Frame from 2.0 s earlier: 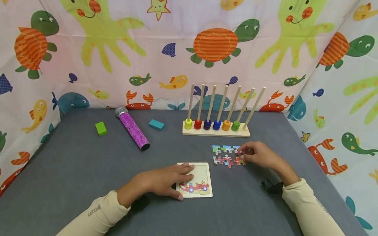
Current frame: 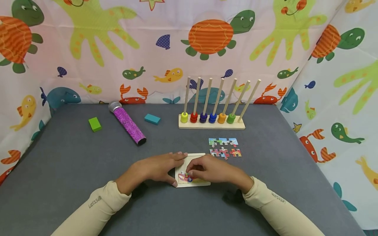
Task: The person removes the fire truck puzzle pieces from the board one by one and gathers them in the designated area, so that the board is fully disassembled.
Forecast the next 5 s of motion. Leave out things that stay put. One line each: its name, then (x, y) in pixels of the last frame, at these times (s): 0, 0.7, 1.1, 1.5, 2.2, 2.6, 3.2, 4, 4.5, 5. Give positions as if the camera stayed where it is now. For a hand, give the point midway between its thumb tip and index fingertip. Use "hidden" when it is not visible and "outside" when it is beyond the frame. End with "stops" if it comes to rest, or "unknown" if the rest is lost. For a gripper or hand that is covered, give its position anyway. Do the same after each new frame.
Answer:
puzzle piece with red truck rear: (184, 178) (184, 177) (184, 178) (184, 177) (198, 171) (215, 170) (217, 170) (217, 165) (217, 166) hidden
right hand: (190, 173) (186, 171) (185, 177) (184, 177) (197, 168) (213, 164) (215, 162) (216, 158) (208, 161) (197, 169)

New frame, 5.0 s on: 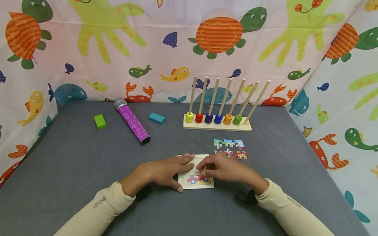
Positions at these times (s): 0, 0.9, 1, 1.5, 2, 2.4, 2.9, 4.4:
puzzle piece with red truck body and blue wheel: (194, 181) (194, 180) (194, 181) (194, 181) (194, 181) (196, 179) (216, 170) (233, 169)
right hand: (201, 171) (198, 175) (197, 175) (197, 178) (197, 176) (198, 174) (216, 164) (232, 159)

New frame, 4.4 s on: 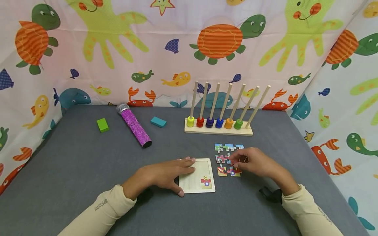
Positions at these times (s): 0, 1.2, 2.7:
puzzle piece with truck front and wheel: (206, 183) (206, 181) (223, 172)
right hand: (233, 162) (208, 175) (223, 167)

